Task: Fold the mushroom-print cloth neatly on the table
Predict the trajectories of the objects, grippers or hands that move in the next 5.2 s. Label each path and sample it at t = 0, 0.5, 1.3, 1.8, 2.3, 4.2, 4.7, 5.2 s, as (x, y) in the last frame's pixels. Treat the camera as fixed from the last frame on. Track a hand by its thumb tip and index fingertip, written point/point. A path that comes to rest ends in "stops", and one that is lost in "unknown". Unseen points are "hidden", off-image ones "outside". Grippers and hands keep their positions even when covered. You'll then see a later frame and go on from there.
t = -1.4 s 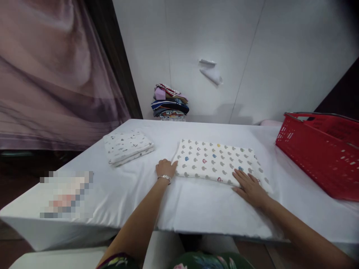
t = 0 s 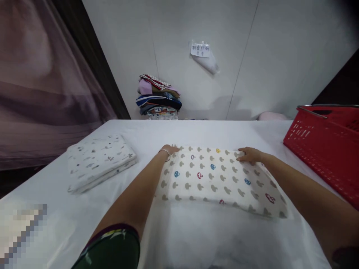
mushroom-print cloth: (216, 176) (216, 176) (218, 123) (210, 168) (212, 176) (203, 171) (204, 171) (210, 170)
left hand: (180, 150)/(175, 149) (182, 142)/(180, 147) (161, 112)/(162, 99) (157, 190)/(164, 186) (157, 195)/(161, 189) unknown

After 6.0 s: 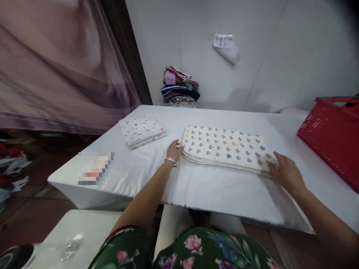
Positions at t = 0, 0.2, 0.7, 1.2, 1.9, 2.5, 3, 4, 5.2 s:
mushroom-print cloth: (224, 147) (225, 147) (226, 149) (225, 149) (225, 150) (225, 150) (225, 149) (225, 150) (216, 146)
left hand: (183, 147)/(179, 141) (180, 150)/(179, 151) (186, 157)/(185, 162) (185, 158)/(185, 162) (185, 158)/(185, 161) (185, 156)/(185, 161) (184, 154)/(180, 155) (185, 157)/(178, 148) (183, 151)/(178, 146)
right hand: (267, 162)/(271, 154) (245, 168)/(241, 163) (196, 157)/(196, 157) (194, 155)/(194, 158) (191, 160)/(192, 161) (190, 162)/(191, 162) (194, 148)/(194, 149) (192, 149)/(192, 149) (251, 165)/(245, 158)

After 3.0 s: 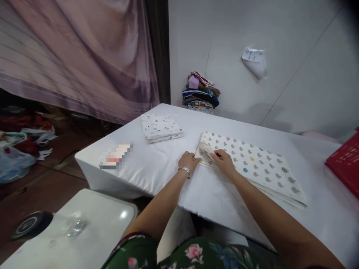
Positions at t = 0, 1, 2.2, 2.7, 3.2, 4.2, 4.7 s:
mushroom-print cloth: (246, 163) (246, 164) (232, 157) (234, 158) (231, 158) (237, 160) (240, 156)
left hand: (199, 158)/(195, 158) (200, 161)/(194, 151) stops
right hand: (212, 154)/(212, 156) (211, 155)/(210, 155) (271, 185)/(264, 177) (311, 199)/(308, 204) (293, 186)/(305, 195) (292, 191)/(293, 192) (302, 173)/(302, 163)

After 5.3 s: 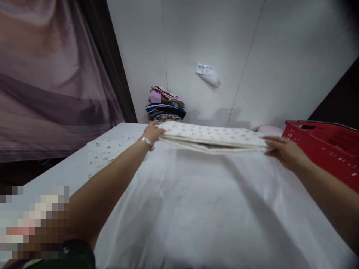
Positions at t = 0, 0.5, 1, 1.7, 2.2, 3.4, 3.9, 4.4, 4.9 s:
mushroom-print cloth: (212, 137) (206, 176) (206, 178) (204, 178) (204, 178) (210, 177) stops
left hand: (165, 132)/(158, 124) (159, 187)/(155, 174) (184, 163)/(180, 153) (182, 163)/(177, 155) (182, 162)/(177, 155) (183, 201)/(184, 194) (182, 196)/(184, 196) (186, 197)/(187, 196) (187, 202)/(187, 198)
right hand: (265, 145)/(263, 140) (259, 200)/(257, 194) (228, 175)/(224, 164) (194, 161)/(195, 151) (210, 161)/(212, 153) (232, 202)/(225, 198) (229, 199)/(224, 199) (227, 201)/(222, 199) (227, 205)/(223, 201)

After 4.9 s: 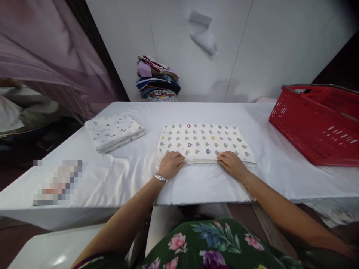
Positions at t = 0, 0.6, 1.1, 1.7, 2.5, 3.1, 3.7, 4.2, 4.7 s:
left hand: (186, 162)/(186, 160) (185, 158)/(184, 160) (187, 166)/(187, 160) (185, 160)/(185, 159) (183, 159)/(184, 159) (183, 159)/(184, 160) (181, 157)/(183, 156) (201, 163)/(204, 160) (201, 163)/(202, 163)
right hand: (220, 161)/(216, 160) (220, 158)/(217, 158) (218, 163)/(216, 159) (219, 160)/(216, 158) (217, 160)/(214, 157) (217, 160)/(214, 158) (217, 159)/(214, 157) stops

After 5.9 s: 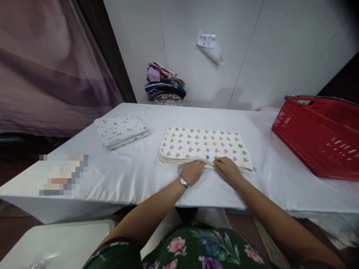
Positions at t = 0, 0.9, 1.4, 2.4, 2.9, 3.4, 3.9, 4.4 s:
left hand: (201, 166)/(203, 166) (199, 167)/(200, 166) (192, 169)/(193, 168) (161, 159)/(160, 165) (161, 150)/(159, 154) (166, 140)/(161, 148) (168, 135)/(162, 137) (193, 160)/(191, 150)

